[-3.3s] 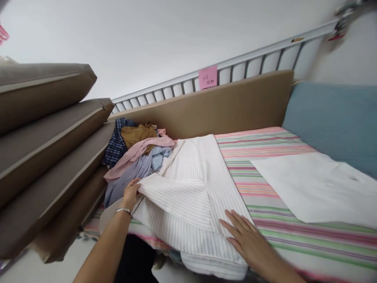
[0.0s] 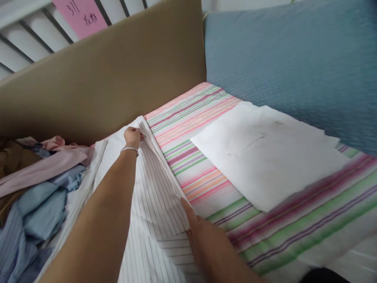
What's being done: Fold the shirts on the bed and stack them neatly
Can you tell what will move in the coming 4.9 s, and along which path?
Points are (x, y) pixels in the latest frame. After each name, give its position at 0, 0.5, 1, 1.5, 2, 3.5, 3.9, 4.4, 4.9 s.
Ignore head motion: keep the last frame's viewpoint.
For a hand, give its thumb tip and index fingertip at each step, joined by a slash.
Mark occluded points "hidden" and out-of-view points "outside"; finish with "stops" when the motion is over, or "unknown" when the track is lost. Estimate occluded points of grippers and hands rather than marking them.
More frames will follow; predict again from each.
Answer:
white pinstriped shirt: (150, 216) (136, 249) (136, 249) (121, 268) outside outside outside outside outside
left hand: (138, 129)/(138, 129) (118, 269)/(120, 242) outside outside unknown

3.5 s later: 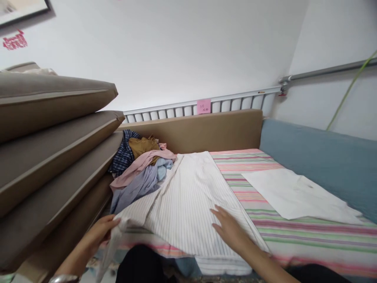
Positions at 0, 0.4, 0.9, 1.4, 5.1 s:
white pinstriped shirt: (191, 208) (202, 208) (203, 210) (208, 209) (210, 204)
left hand: (128, 215)/(127, 219) (175, 210)/(174, 202) (160, 222)/(149, 212) (176, 232)/(181, 229) unknown
right hand: (214, 226)/(209, 211) (182, 208)/(180, 200) (197, 167)/(193, 165) (240, 163)/(230, 160) (197, 164)/(197, 162)

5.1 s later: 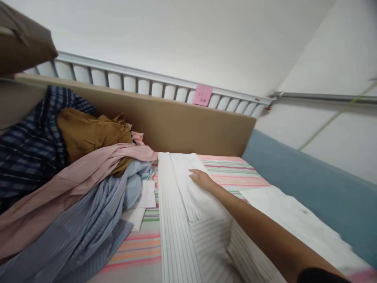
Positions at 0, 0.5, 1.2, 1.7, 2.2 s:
white pinstriped shirt: (197, 224) (197, 224) (194, 239) (202, 241) (200, 243)
right hand: (191, 176)/(189, 170) (271, 264)/(261, 241) (285, 267)/(279, 261) (337, 204)/(340, 203) (343, 187)/(335, 182)

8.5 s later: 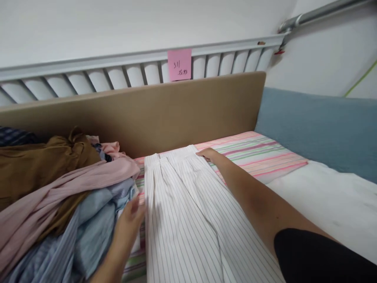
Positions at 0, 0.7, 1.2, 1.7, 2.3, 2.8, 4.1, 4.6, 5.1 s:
white pinstriped shirt: hidden (194, 223) (207, 253) (213, 271) (217, 272) (210, 277) (210, 262) (210, 265) outside

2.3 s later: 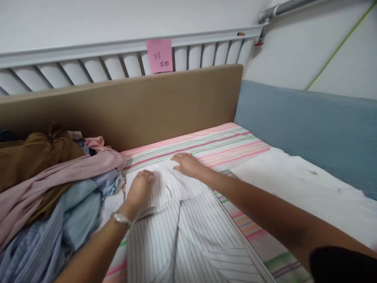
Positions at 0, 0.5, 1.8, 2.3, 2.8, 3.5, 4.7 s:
white pinstriped shirt: (186, 236) (180, 240) (181, 230) (183, 233) (193, 268) outside outside
left hand: (151, 180)/(153, 174) (159, 205)/(164, 190) (135, 180)/(137, 175) (133, 178)/(134, 177) (120, 179)/(122, 173) outside outside
right hand: (174, 169)/(170, 161) (179, 195)/(169, 191) (180, 167)/(176, 165) (184, 161)/(181, 155) (191, 151)/(188, 147) outside outside

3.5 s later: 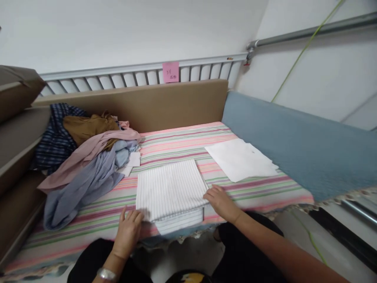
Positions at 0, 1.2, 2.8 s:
white pinstriped shirt: (172, 194) (175, 203) (178, 203)
left hand: (139, 219)/(146, 218) (140, 233)/(141, 226) (138, 201)/(137, 208)
right hand: (210, 197)/(204, 200) (220, 200)/(212, 198) (203, 178)/(204, 177)

